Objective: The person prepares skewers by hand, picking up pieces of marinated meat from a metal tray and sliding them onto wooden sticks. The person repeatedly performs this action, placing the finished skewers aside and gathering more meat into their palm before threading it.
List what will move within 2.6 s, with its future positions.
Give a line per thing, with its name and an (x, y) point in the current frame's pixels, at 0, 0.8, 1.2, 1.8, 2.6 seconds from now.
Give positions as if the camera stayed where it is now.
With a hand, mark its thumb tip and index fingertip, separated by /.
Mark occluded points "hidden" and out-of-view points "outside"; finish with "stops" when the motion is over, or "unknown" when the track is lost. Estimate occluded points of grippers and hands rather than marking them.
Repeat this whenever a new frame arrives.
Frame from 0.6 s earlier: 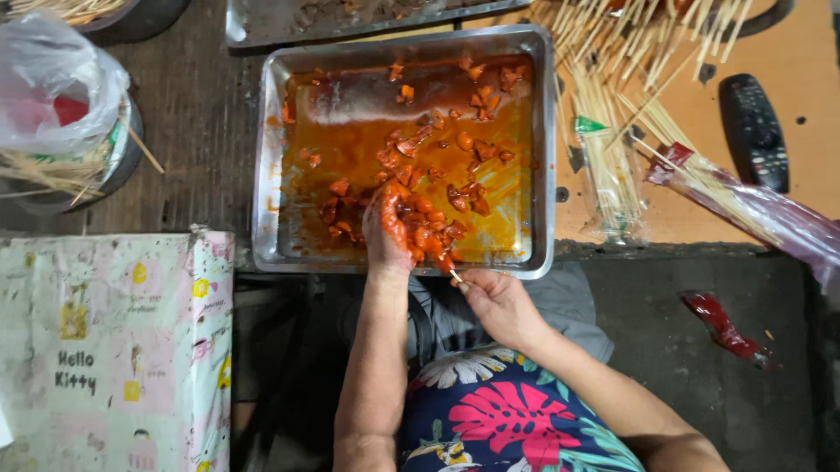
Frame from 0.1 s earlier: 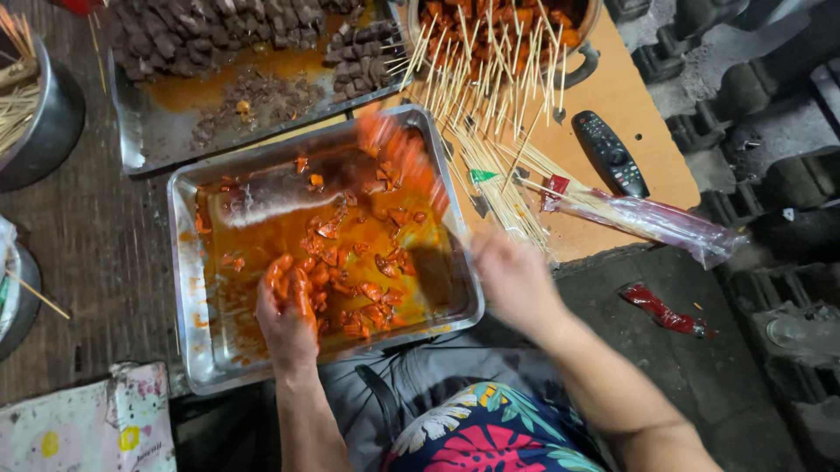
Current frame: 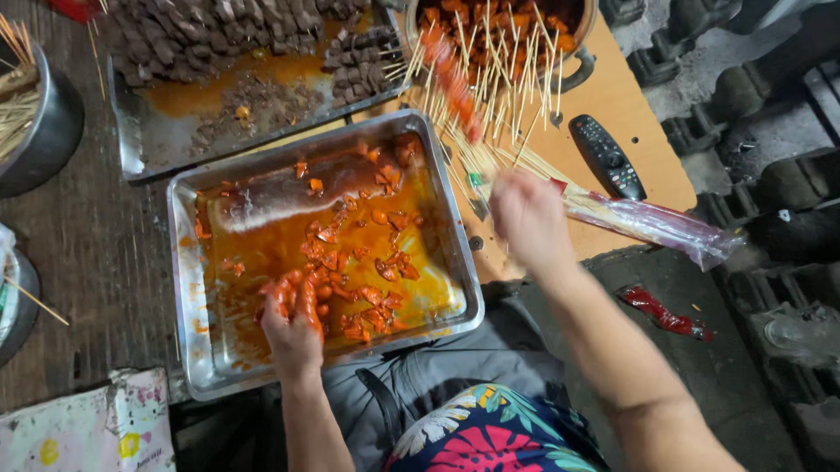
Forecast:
bare wooden stick: hidden hidden (524, 191) (532, 197) (444, 183)
handful of marinated meat pieces: (297, 291) (291, 312) (296, 310) (299, 314) (274, 319)
left hand: (304, 285)/(300, 275) (301, 318)/(292, 299) (305, 314)/(298, 298) (309, 307)/(299, 298) (281, 319)/(274, 305)
right hand: (499, 185)/(495, 209) (503, 147)/(501, 146) (541, 190)/(541, 187) (548, 186)/(552, 184) (466, 195)/(466, 193)

